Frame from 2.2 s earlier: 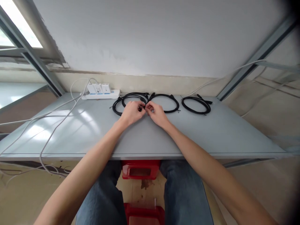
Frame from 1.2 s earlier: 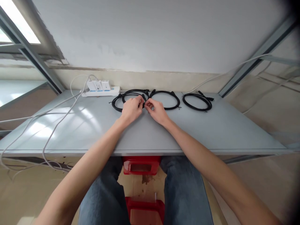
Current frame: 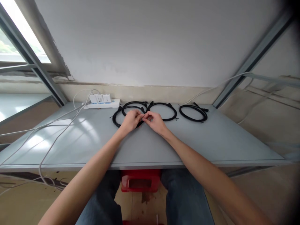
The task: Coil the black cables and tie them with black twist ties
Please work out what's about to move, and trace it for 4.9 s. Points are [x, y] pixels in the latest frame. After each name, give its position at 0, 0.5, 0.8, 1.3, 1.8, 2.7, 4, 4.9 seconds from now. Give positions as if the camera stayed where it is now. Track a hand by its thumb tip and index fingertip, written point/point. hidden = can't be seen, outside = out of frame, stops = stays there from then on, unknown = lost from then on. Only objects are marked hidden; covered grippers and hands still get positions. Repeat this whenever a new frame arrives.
left hand: [144, 115]/[141, 119] [141, 112]/[143, 110] [139, 117]/[141, 108] [140, 118]/[140, 108] [140, 119]/[140, 108] [145, 127]/[143, 121] [144, 121]/[142, 121] [143, 123]/[141, 118]
right hand: [142, 119]/[144, 120] [141, 120]/[142, 118] [143, 121]/[142, 122] [147, 124]/[140, 123] [143, 120]/[142, 122] [144, 117]/[146, 118] [146, 120]/[147, 121] [146, 117]/[147, 120]

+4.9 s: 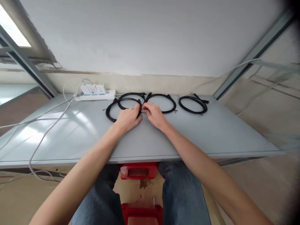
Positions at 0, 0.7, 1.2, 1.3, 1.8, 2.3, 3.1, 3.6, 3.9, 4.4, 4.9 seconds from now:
right hand: [143, 110]/[144, 112] [142, 110]/[147, 112] [142, 111]/[141, 111] [143, 112]/[140, 110] [143, 111]/[140, 111] [144, 111]/[137, 108] [145, 112]/[141, 111] stops

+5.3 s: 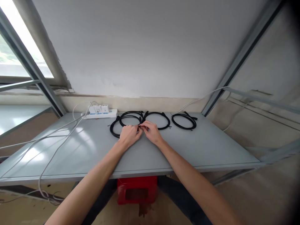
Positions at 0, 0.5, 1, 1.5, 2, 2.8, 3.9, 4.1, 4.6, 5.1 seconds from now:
left hand: [139, 128]/[136, 131] [139, 129]/[137, 131] [139, 128]/[137, 131] [137, 124]/[138, 129] [138, 127]/[138, 132] [138, 130]/[136, 134] [141, 135]/[135, 138] [139, 135]/[134, 138] [140, 134]/[139, 133] [137, 135]/[138, 133]
right hand: [141, 126]/[138, 128] [140, 127]/[139, 127] [140, 126]/[140, 128] [141, 124]/[138, 124] [139, 127]/[138, 128] [137, 131]/[140, 132] [139, 134]/[138, 133] [140, 132]/[137, 132] [143, 130]/[140, 131] [142, 132]/[139, 131]

